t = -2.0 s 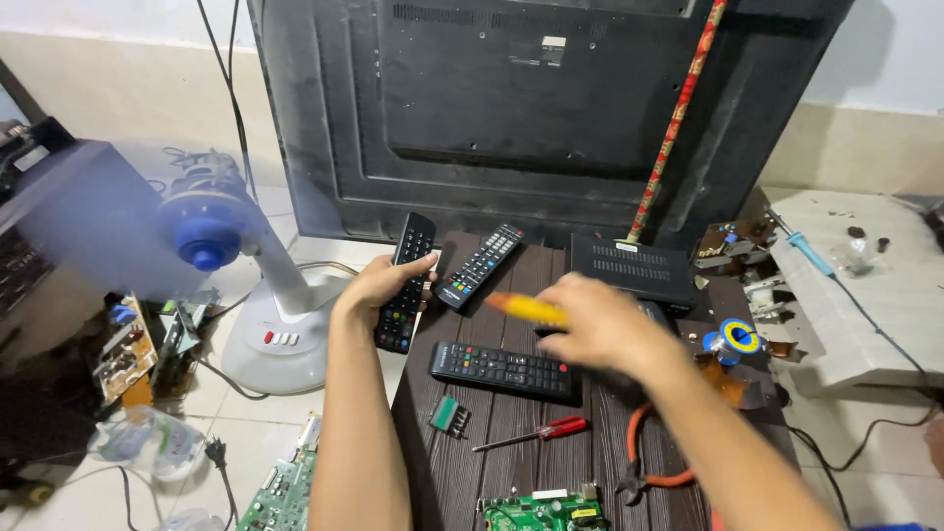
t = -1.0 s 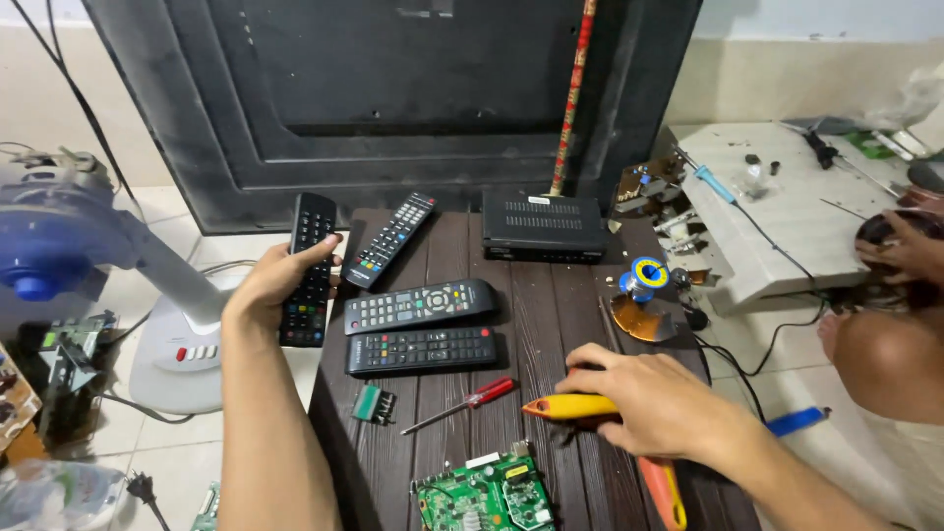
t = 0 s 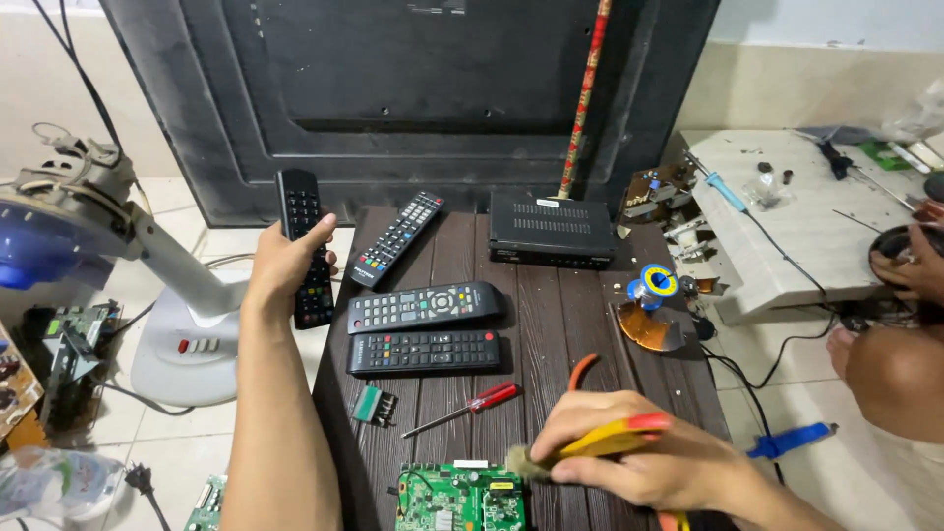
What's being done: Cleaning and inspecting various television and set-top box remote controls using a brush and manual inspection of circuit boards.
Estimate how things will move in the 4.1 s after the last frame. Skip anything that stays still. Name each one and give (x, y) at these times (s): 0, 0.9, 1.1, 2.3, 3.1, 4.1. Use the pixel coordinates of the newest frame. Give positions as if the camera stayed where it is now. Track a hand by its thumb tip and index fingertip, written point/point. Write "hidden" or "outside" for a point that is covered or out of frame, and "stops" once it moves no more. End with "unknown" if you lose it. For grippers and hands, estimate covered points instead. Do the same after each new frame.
long black remote control (keypad shell): (305, 248) (298, 245) (297, 237) (481, 250) stops
yellow-handled brush: (590, 441) (587, 322) (597, 312) (663, 292) (785, 328) (693, 324)
large orange-handled screwdriver: (671, 519) (671, 519) (671, 519) (671, 519) (771, 370) hidden
left hand: (329, 223)/(323, 234) (324, 209)/(317, 227) (315, 197)/(313, 216) (487, 191)/(508, 219) (494, 202)/(515, 211) (494, 199)/(509, 215)
right hand: (565, 472)/(546, 464) (555, 336)/(544, 329) (566, 347)/(552, 339) (604, 301)/(586, 294) (742, 356)/(751, 348) (637, 375)/(640, 360)

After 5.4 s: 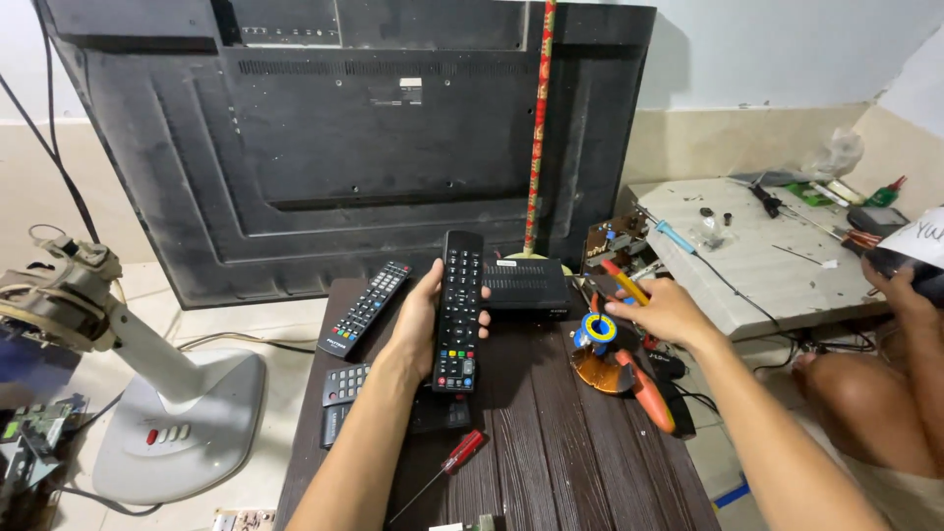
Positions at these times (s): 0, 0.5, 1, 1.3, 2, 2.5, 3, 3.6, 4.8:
long black remote control (keypad shell): (459, 311) (480, 318) (503, 381) (498, 385) (536, 389) (565, 401) (570, 402) (560, 411) (579, 400)
yellow-handled brush: (631, 288) (633, 271) (595, 489) (566, 480) (598, 459) stops
left hand: (436, 252)/(478, 278) (456, 255)/(497, 276) (473, 320)/(527, 335) (475, 326)/(519, 371) (540, 388)/(544, 355) (556, 438)/(549, 374) (563, 443)/(559, 373) (555, 442)/(577, 376) (550, 440)/(569, 375)
right hand: (611, 313)/(621, 302) (617, 291)/(622, 282) (533, 511)/(515, 490) (512, 467)/(487, 442) (590, 400)/(609, 360) (562, 443)/(558, 358) (560, 443)/(567, 359) (558, 439)/(560, 365) (591, 433)/(582, 361)

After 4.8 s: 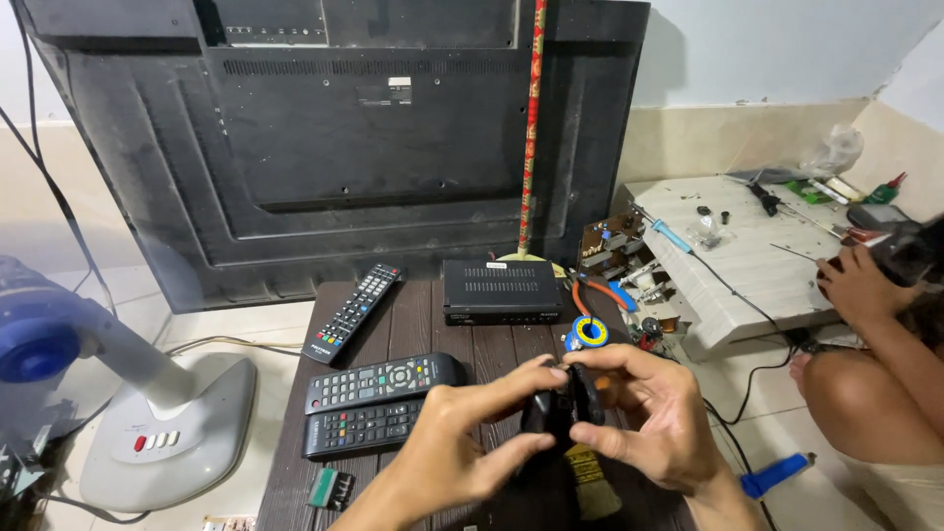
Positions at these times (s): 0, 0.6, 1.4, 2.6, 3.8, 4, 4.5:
long black remote control (keypad shell): (568, 406) (555, 399) (544, 423) (586, 416) (549, 431) (539, 429) (536, 438)
black remote back cover: hidden hidden hidden (475, 411) (494, 369) stops
narrow green and brown remote circuit board: hidden hidden hidden (574, 425) (549, 428) (539, 426) (614, 404)
left hand: (538, 447)/(556, 380) (537, 438)/(550, 363) (533, 450)/(555, 383) (449, 386)/(455, 303) (532, 399)/(572, 408) (520, 386)/(560, 422) (522, 418)/(512, 453)
right hand: (581, 439)/(572, 364) (555, 418)/(555, 343) (546, 437)/(539, 363) (618, 398)/(598, 337) (598, 354)/(576, 338) (584, 365)/(584, 356) (669, 335)/(676, 324)

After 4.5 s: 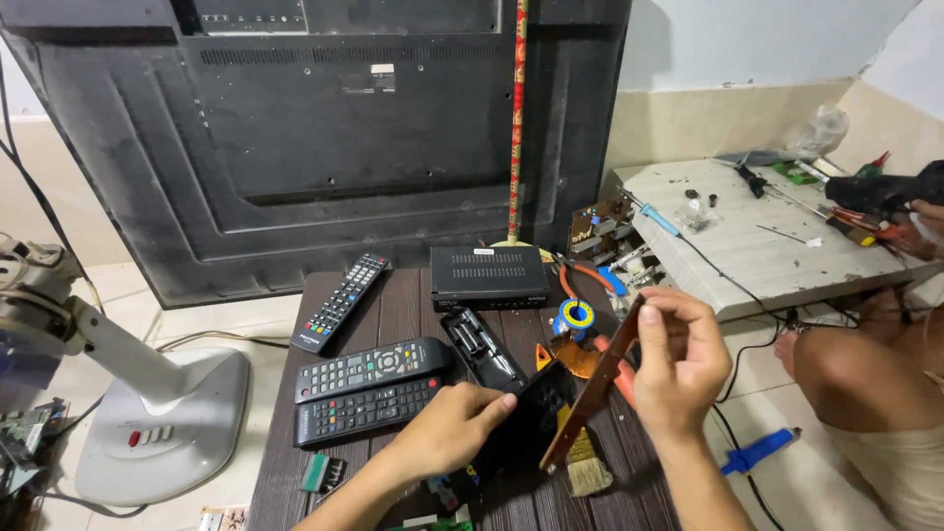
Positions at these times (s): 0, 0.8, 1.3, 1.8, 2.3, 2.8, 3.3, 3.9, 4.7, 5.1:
yellow-handled brush: (575, 437) (575, 437) (566, 450) (632, 471) (658, 498) outside (432, 521) (467, 406) (460, 471) (516, 493)
narrow green and brown remote circuit board: (593, 383) (522, 353) (458, 406) (438, 405) (438, 408) (444, 409) (445, 405) (462, 418) stops
left hand: (505, 401)/(496, 435) (427, 340)/(492, 331) (390, 320)/(451, 295) (367, 325)/(449, 306) (375, 325)/(458, 309) (393, 327)/(462, 319) (382, 324)/(459, 309) (398, 347)/(495, 330) (401, 346)/(490, 326) (401, 336)/(487, 326)
right hand: (644, 315)/(651, 304) (590, 349)/(613, 329) (570, 438)/(587, 422) (653, 521)/(664, 500) outside outside/(450, 526) outside (485, 396)/(455, 353) (478, 482)/(455, 468) (533, 500)/(508, 479)

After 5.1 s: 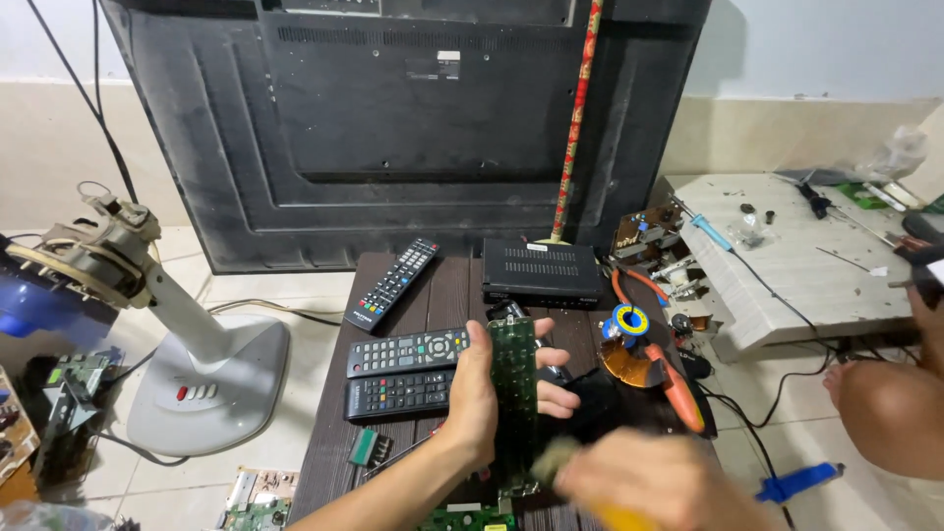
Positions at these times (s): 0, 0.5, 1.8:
yellow-handled brush: (602, 497) (596, 486) (604, 461)
narrow green and brown remote circuit board: (515, 406) (504, 427) (516, 438)
left hand: (464, 324)/(544, 322) (503, 325)/(549, 315) (524, 342)/(606, 336)
right hand: (591, 504)/(569, 480) (571, 497)/(568, 469) (583, 467)/(570, 440)

